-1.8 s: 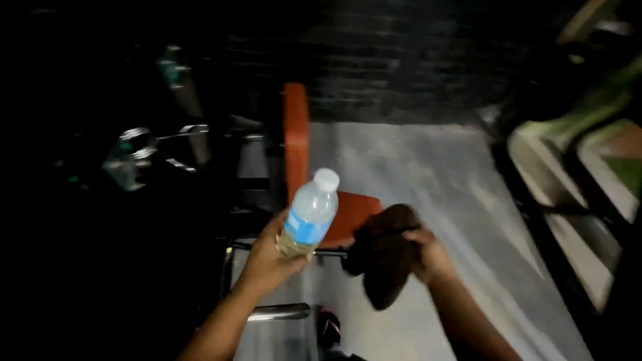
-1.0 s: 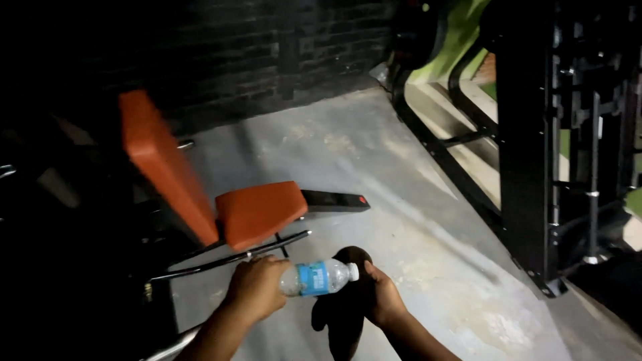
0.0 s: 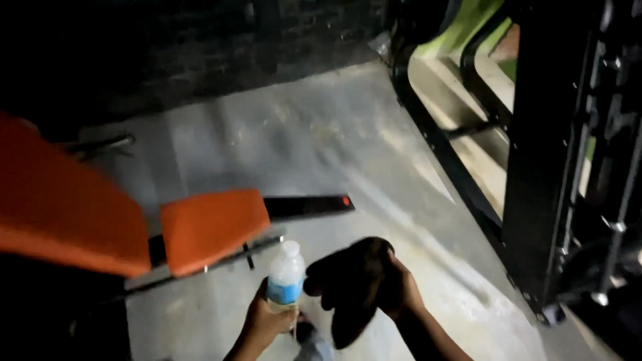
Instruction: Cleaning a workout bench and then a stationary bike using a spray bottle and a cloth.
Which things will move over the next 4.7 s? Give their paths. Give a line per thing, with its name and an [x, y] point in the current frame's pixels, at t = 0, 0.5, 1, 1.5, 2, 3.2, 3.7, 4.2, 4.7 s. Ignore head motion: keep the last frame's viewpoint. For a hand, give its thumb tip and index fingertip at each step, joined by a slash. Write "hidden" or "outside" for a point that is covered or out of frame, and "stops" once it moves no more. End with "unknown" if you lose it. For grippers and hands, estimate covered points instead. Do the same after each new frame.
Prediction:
clear plastic bottle with blue label: [286, 285] [282, 244] [240, 251] [233, 244] [236, 293] stops
brown cloth: [353, 286] [393, 241] [324, 234] [287, 237] [309, 227] [330, 241] [351, 243] [309, 255] [355, 242]
left hand: [295, 309]/[287, 286] [302, 265]/[280, 247] [263, 248]/[241, 251] [257, 233]/[240, 230] [268, 255]/[237, 259] [288, 267]/[269, 262] [286, 258]/[270, 254] [285, 262]/[273, 261] [285, 261]/[274, 261]
right hand: [390, 252]/[368, 253] [393, 235]/[393, 226] [320, 230]/[316, 231] [270, 246]/[274, 248] [294, 240]/[293, 234] [327, 244]/[327, 231] [345, 238]/[347, 228] [308, 269]/[302, 253] [351, 240]/[350, 229]

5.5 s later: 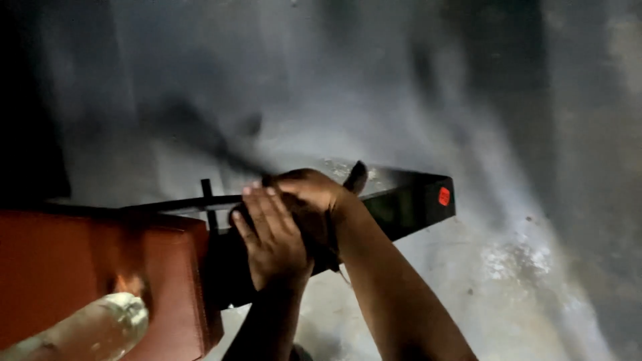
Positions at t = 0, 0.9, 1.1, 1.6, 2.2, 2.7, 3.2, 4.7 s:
clear plastic bottle with blue label: [85, 331] [85, 331] [85, 331] [85, 331] [85, 331] [85, 331] [85, 331] outside
brown cloth: [316, 221] [407, 203] [435, 189] [390, 230] [371, 227] [340, 234] [288, 247] [91, 262]
left hand: [293, 225]/[266, 191] [280, 219]/[267, 201] [285, 222]/[274, 215] [287, 212]/[277, 206] [293, 208]/[280, 199] [299, 194]/[300, 183] [139, 262]/[44, 245] outside
right hand: [271, 192]/[268, 192] [401, 186]/[408, 179] [441, 167]/[452, 161] [403, 211]/[416, 225] [390, 217]/[385, 205] [302, 219]/[301, 209] [283, 252]/[280, 245] [26, 338]/[3, 315]

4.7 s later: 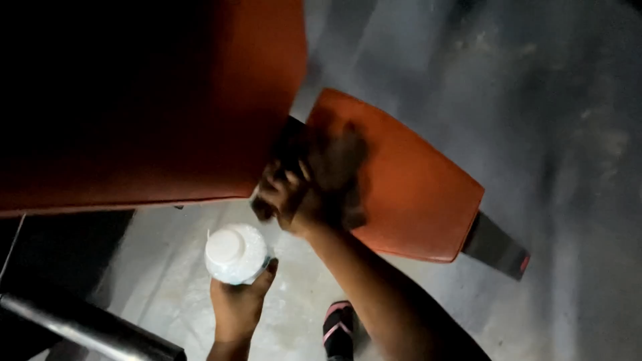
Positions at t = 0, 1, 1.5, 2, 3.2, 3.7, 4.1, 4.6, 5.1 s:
clear plastic bottle with blue label: [237, 255] [316, 308] [351, 321] outside outside outside outside outside outside
brown cloth: [321, 180] [506, 265] [566, 342] [545, 359] outside outside outside outside outside
left hand: [273, 265]/[258, 253] [326, 334]/[300, 289] [353, 353]/[349, 300] outside/[390, 342] outside outside outside outside outside
right hand: [273, 208]/[262, 189] [553, 247]/[526, 230] outside/[621, 306] outside outside outside outside outside outside

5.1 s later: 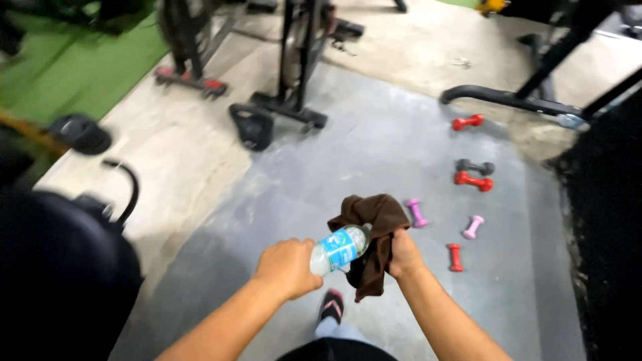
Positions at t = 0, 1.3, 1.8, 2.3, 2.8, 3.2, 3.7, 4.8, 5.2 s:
clear plastic bottle with blue label: [339, 250] [403, 111] [416, 57] [463, 15] outside outside outside outside outside
brown cloth: [373, 239] [449, 96] [465, 59] [499, 27] [501, 5] outside outside outside outside
left hand: [317, 282]/[311, 260] [403, 121]/[400, 104] [414, 61]/[409, 45] [465, 20]/[458, 6] outside outside outside outside outside
right hand: [387, 217]/[368, 214] [478, 76]/[461, 71] [499, 42]/[485, 38] [531, 9]/[512, 11] outside outside outside outside outside

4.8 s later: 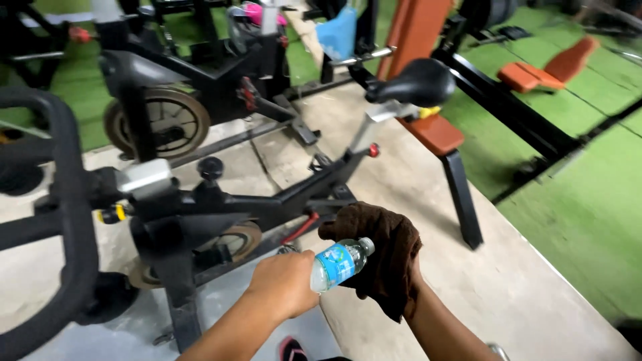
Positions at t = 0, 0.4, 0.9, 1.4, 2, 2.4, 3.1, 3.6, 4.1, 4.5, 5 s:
clear plastic bottle with blue label: [339, 264] [273, 213] [138, 174] outside outside outside outside outside stops
brown cloth: [381, 256] [309, 185] [181, 98] [150, 60] [121, 60] [85, 70] [111, 104] [65, 109] [35, 175] [52, 294] outside
left hand: [308, 293]/[307, 273] [261, 250]/[243, 228] [179, 187]/[136, 180] [42, 154]/outside outside outside outside outside outside outside/[20, 319] outside
right hand: [340, 252]/[346, 235] [311, 157]/[287, 163] [149, 106]/[149, 112] [124, 62]/[122, 64] [103, 27]/[94, 44] [49, 65]/[41, 75] [99, 70]/[80, 86] [59, 132]/[20, 106] [112, 238]/[56, 232] [108, 301]/[49, 307] outside

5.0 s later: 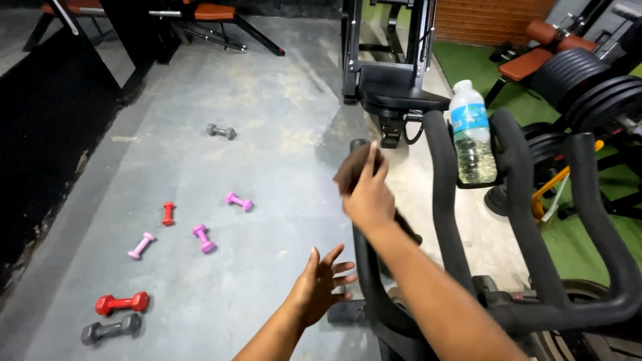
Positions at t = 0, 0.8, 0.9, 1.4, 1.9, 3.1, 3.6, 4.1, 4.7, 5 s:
brown cloth: [359, 172] [383, 200] [378, 200] [486, 217] [451, 276] [458, 290] [429, 287] [373, 294] [383, 149] [365, 175]
left hand: [313, 248]/[343, 248] [306, 239]/[335, 240] [319, 241]/[340, 238] [360, 245]/[381, 239] [438, 270]/[428, 232] [385, 257]/[398, 269] [408, 253]/[409, 239] [340, 264]/[368, 265] [301, 258]/[325, 259] [287, 244]/[312, 245]
right hand: [343, 193]/[379, 148] [384, 254]/[369, 219] [383, 252]/[370, 223] [552, 222]/[518, 192] [553, 272]/[515, 243] [531, 294]/[484, 267] [481, 315]/[443, 266] [376, 343]/[367, 311] [363, 180]/[369, 146] [362, 219]/[350, 196]

